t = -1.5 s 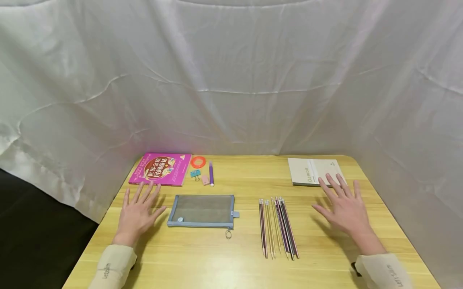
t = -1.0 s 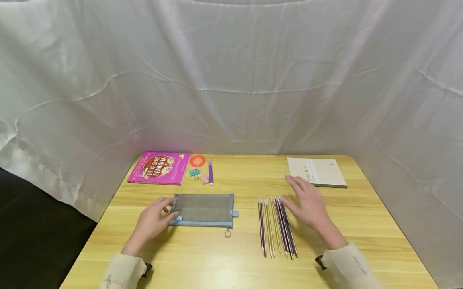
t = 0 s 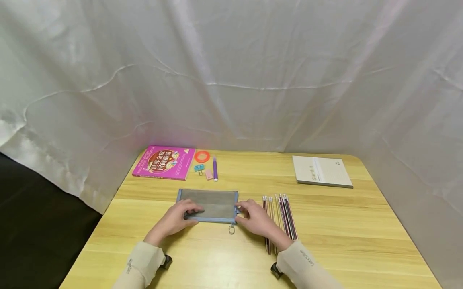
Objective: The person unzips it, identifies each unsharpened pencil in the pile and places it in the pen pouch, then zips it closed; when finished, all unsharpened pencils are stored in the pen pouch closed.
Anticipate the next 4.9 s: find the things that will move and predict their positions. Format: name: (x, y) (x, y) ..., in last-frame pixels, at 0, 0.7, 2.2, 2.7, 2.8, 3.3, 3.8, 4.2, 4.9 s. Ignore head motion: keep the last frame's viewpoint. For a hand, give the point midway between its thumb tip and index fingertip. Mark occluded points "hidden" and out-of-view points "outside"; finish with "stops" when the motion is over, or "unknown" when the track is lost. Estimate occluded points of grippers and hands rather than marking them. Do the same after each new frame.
left hand: (202, 216) (203, 216) (236, 230) (233, 231) (233, 229) (232, 227) (231, 226) (223, 225) (193, 224)

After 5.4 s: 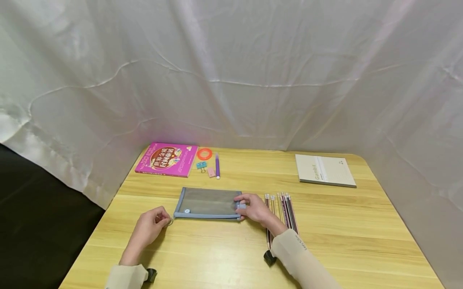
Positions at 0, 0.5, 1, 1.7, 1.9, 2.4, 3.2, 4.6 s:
blue mesh zipper pen pouch: (209, 204) (209, 204) (209, 204) (209, 205) (209, 205) (209, 205) (208, 206) (213, 213)
left hand: (170, 220) (170, 219) (181, 217) (209, 214) (209, 213) (207, 212) (207, 213) (218, 216)
right hand: (236, 205) (236, 205) (236, 206) (236, 205) (236, 204) (236, 203) (254, 195) (297, 212)

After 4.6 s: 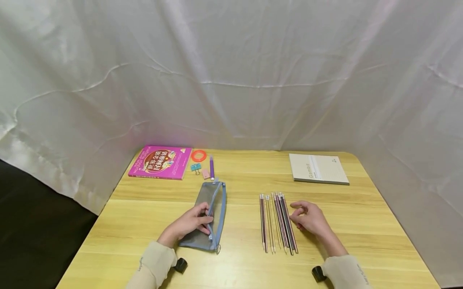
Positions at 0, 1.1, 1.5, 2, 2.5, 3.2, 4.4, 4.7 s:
red striped unsharpened pencil: (290, 223) (295, 223) (295, 220) (294, 220) (294, 216) (276, 206) (237, 209) (233, 210)
left hand: (213, 218) (213, 217) (214, 217) (214, 217) (214, 217) (220, 217) (223, 217) (224, 216)
right hand: (291, 211) (293, 210) (294, 211) (294, 215) (295, 209) (278, 196) (240, 204) (233, 206)

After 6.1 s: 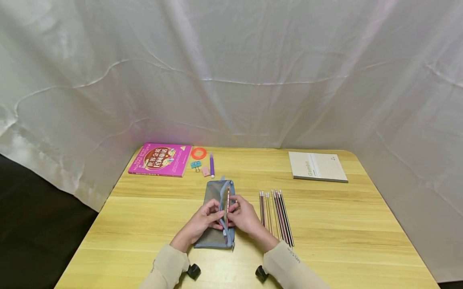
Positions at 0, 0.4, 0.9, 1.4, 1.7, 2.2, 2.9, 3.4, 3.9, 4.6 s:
dark striped unsharpened pencil: (287, 218) (287, 218) (287, 218) (287, 218) (287, 218) (289, 217) (290, 216) (292, 218) (292, 214) (283, 203)
right hand: (228, 206) (228, 207) (232, 205) (282, 198) (290, 205) (289, 208) (290, 207) (291, 208) (294, 202) (289, 190)

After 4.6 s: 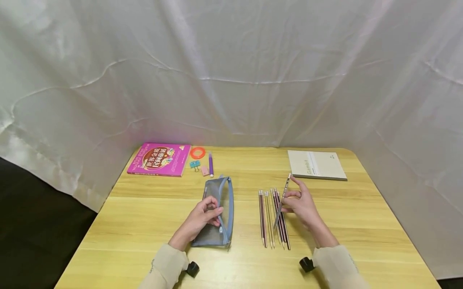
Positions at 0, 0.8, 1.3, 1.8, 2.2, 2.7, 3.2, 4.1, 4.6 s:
dark striped unsharpened pencil: (281, 202) (254, 202) (242, 205) (233, 207) (231, 208) (228, 212) hidden hidden hidden
right hand: (288, 189) (259, 190) (247, 193) (236, 199) (233, 200) (232, 200) (232, 199) (284, 199) (284, 204)

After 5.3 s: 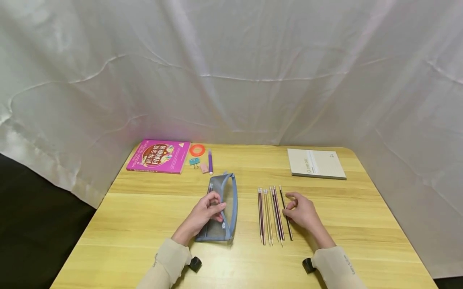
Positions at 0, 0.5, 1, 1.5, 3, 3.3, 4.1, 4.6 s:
dark striped unsharpened pencil: (286, 213) (287, 212) (278, 203) (260, 199) (234, 205) (231, 206) hidden hidden
right hand: (287, 202) (287, 202) (280, 194) (263, 192) (235, 198) (232, 199) (232, 199) (248, 193)

